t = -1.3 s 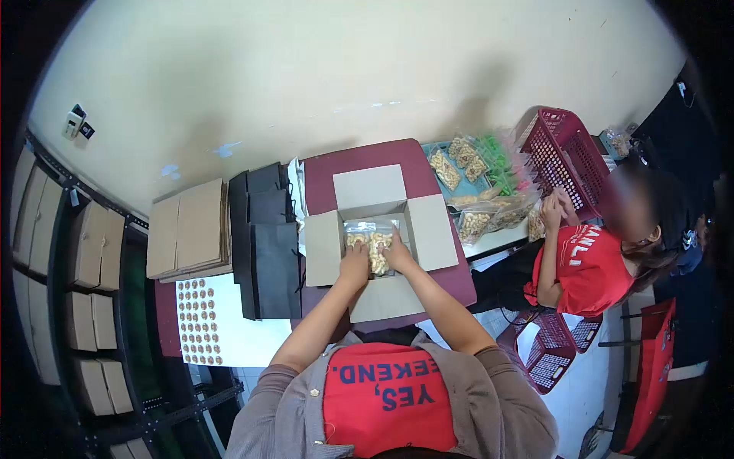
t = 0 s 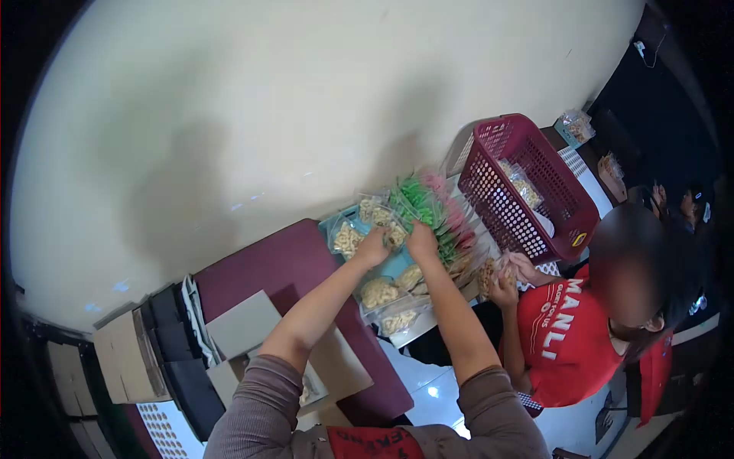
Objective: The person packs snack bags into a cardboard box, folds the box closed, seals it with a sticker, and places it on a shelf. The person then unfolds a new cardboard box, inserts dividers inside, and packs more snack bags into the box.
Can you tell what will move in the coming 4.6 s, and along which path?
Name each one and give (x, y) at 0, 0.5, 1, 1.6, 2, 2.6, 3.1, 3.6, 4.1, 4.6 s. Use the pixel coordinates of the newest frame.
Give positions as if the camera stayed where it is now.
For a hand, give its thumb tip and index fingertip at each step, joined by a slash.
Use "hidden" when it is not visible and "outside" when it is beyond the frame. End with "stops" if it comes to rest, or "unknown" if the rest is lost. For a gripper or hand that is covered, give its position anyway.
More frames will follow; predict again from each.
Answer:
clear bag of pale yellow snacks: (389, 227) (390, 232) (348, 317) (300, 399) (287, 423) (281, 412) (275, 416) (282, 435) (263, 453) (245, 430)
left hand: (389, 247)/(387, 225) (385, 234)/(388, 221) (344, 326)/(343, 306) (287, 412)/(289, 397) (266, 435)/(274, 424) (267, 437)/(263, 414) (260, 437)/(260, 412) (261, 439)/(263, 432) (234, 445)/(246, 437) (242, 458)/(226, 423)
right hand: (410, 237)/(414, 222) (408, 232)/(408, 230) (374, 309)/(379, 291) (287, 419)/(288, 401) (276, 443)/(272, 427) (278, 426)/(275, 403) (270, 436)/(263, 418) (273, 438)/(270, 430) (261, 457)/(251, 446) (239, 443)/(230, 424)

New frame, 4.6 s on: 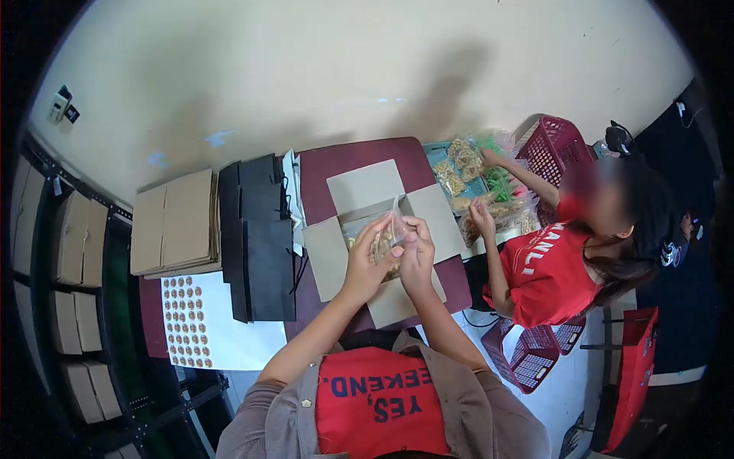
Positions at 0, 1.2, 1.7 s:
clear bag of pale yellow snacks: (384, 243) (384, 300) (408, 237)
left hand: (401, 249)/(389, 218) (368, 268)/(383, 262) (397, 264)/(381, 223)
right hand: (404, 232)/(394, 218) (399, 267)/(384, 259) (430, 212)/(420, 206)

